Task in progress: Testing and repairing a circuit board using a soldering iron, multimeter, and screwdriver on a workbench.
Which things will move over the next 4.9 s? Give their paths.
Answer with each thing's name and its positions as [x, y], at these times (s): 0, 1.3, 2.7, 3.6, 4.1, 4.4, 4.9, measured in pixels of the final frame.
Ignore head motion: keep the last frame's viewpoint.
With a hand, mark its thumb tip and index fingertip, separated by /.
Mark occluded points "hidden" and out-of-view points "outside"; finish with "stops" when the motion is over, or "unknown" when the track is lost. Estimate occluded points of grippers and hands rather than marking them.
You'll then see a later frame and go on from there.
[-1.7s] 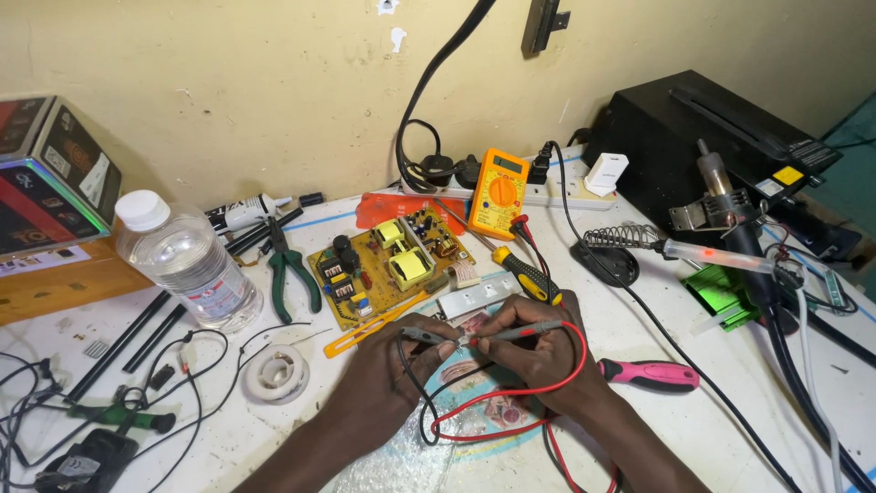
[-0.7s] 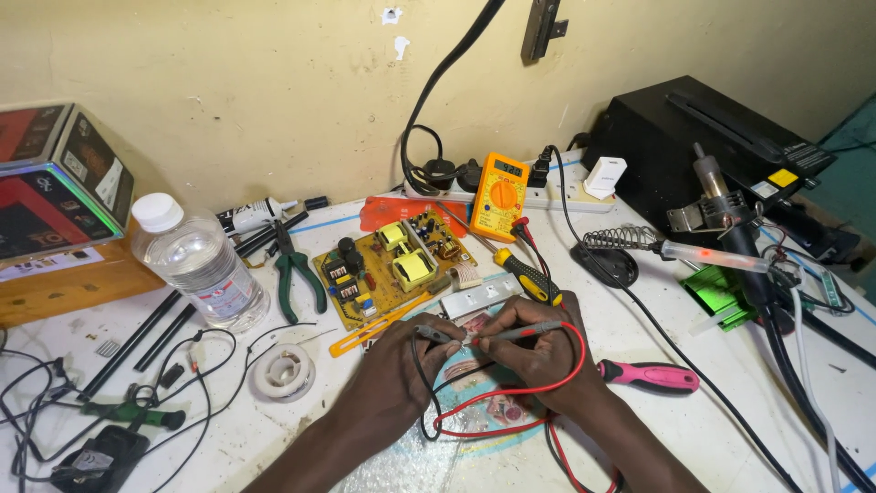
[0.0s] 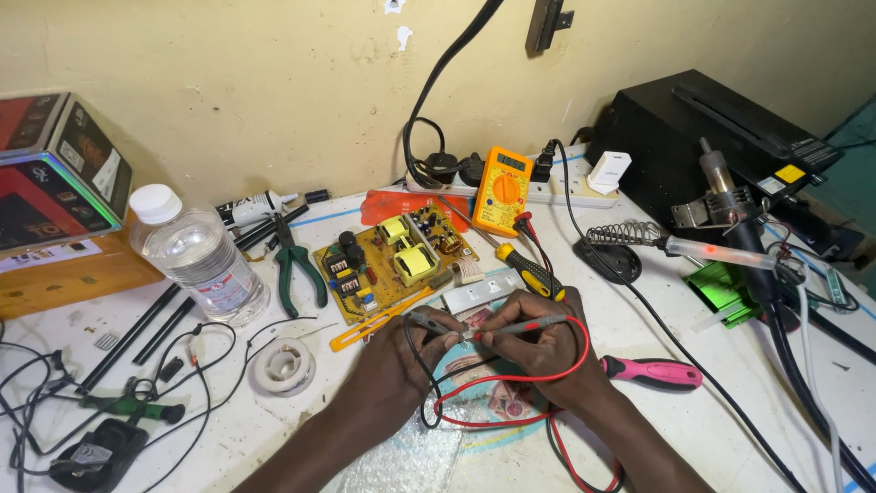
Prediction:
grey multimeter probe with red lead: [527, 326] [527, 324] [529, 326] [530, 326] [530, 325] [529, 325] [518, 343]
grey multimeter probe with black lead: [431, 325] [438, 328] [429, 319] [428, 318] [428, 317] [427, 315] [406, 310]
left hand: [458, 331]/[472, 339] [452, 336]/[464, 333] [453, 331]/[460, 332] [456, 329]/[461, 333] [457, 332]/[462, 333] [454, 329]/[462, 336] [442, 308]/[454, 297]

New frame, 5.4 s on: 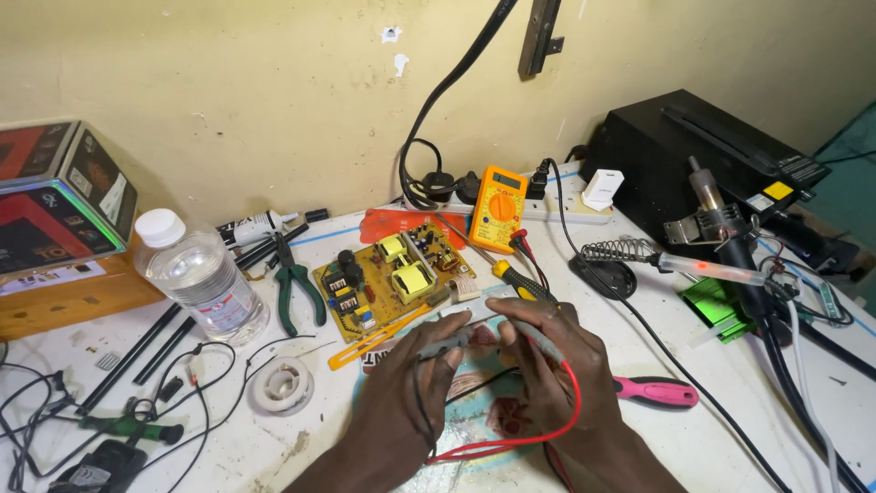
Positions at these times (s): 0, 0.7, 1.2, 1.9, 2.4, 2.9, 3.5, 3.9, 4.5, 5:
grey multimeter probe with red lead: [538, 338] [480, 370] [380, 342] [414, 350] stops
grey multimeter probe with black lead: [445, 344] [451, 364] [503, 324] [529, 335] [531, 349] stops
left hand: [454, 351]/[468, 317] [465, 395]/[470, 322] [421, 325]/[426, 320] [455, 353]/[457, 356] stops
right hand: [513, 330]/[494, 307] [471, 365]/[460, 301] [514, 331]/[485, 296] [486, 344]/[485, 331] [487, 354]/[490, 357] stops

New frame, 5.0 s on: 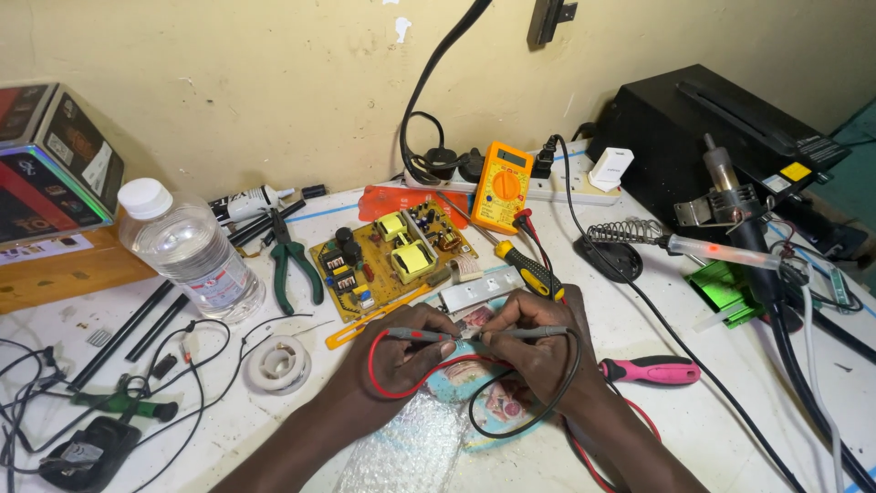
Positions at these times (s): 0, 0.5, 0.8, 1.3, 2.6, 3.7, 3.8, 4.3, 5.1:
grey multimeter probe with red lead: [416, 334] [414, 332] [403, 322] [358, 316] [412, 382] [387, 307] [392, 314] [412, 320] [400, 320]
grey multimeter probe with black lead: [531, 331] [531, 332] [534, 328] [501, 357] [497, 356] [493, 357] [495, 354] [504, 353] [513, 337]
small black transistor: [463, 327] [463, 327] [463, 327] [463, 327] [440, 328] [439, 324] [440, 323] [455, 316] [450, 328]
left hand: [455, 338]/[456, 343] [454, 339]/[455, 343] [446, 333]/[449, 335] [385, 304]/[403, 294] [424, 361]/[434, 344] [421, 317]/[430, 325] [432, 318]/[441, 315] [445, 334]/[452, 345] [435, 324]/[441, 314]
right hand: [485, 336]/[490, 341] [481, 333]/[491, 343] [488, 331]/[494, 338] [460, 349]/[445, 324] [462, 339]/[448, 325] [456, 337]/[443, 326] [457, 339]/[446, 323] [461, 355]/[455, 339] [479, 326]/[461, 320]

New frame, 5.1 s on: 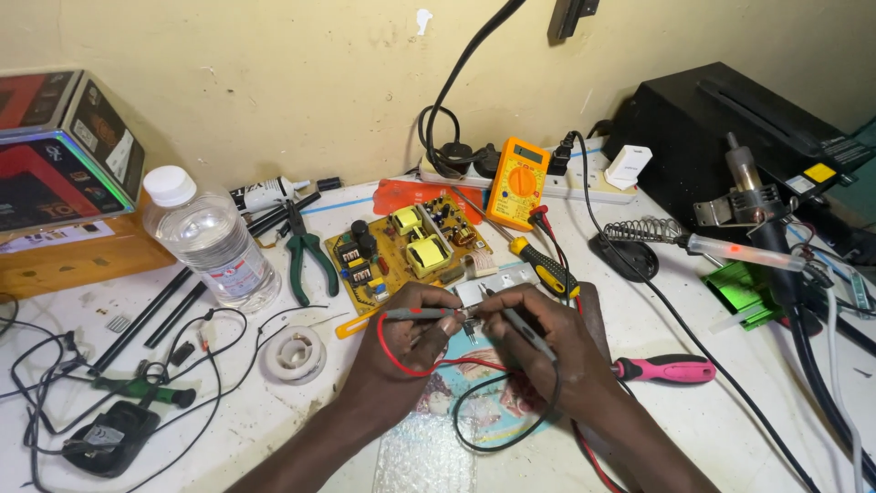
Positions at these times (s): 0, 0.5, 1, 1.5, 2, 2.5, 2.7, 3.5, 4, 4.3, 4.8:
grey multimeter probe with red lead: [416, 314] [432, 309] [437, 315] stops
grey multimeter probe with black lead: [530, 334] [548, 311] stops
left hand: [452, 318]/[457, 309] [460, 327]/[470, 327] [465, 325]/[472, 328] [467, 331]/[474, 335] [466, 334]/[473, 341] [462, 334]/[472, 349] [460, 332]/[471, 346] [466, 327]/[471, 336] stops
right hand: [497, 322]/[477, 316] [513, 323]/[511, 327] stops

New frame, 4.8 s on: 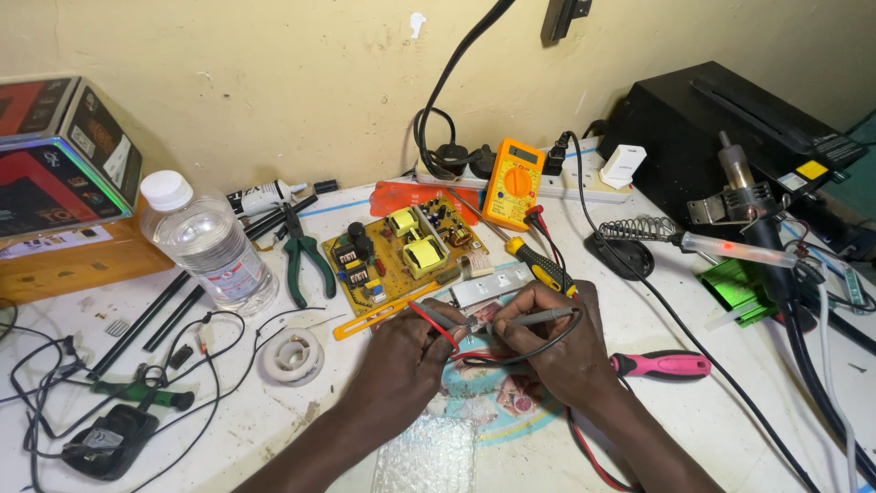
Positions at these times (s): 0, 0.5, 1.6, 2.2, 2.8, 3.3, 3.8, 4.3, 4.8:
left hand: [458, 331]/[464, 335] [458, 333]/[464, 334] [456, 332]/[464, 331] [457, 327]/[462, 334] [457, 326]/[463, 337] [461, 333]/[442, 380] [464, 335]/[471, 334] [465, 334]/[463, 359] [461, 337]/[445, 386]

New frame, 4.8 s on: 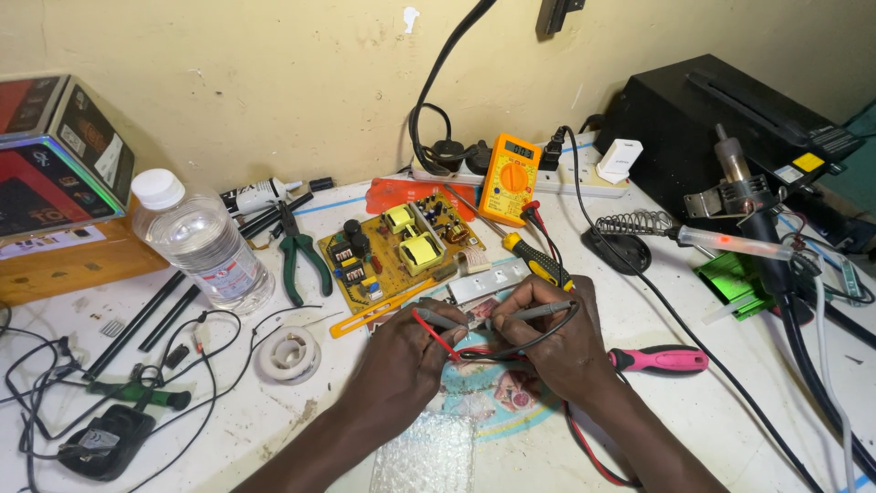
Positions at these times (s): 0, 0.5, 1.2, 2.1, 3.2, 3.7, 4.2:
grey multimeter probe with black lead: [538, 310] [534, 313] [524, 322] stops
left hand: [458, 333]/[442, 382] [459, 334]/[468, 327] stops

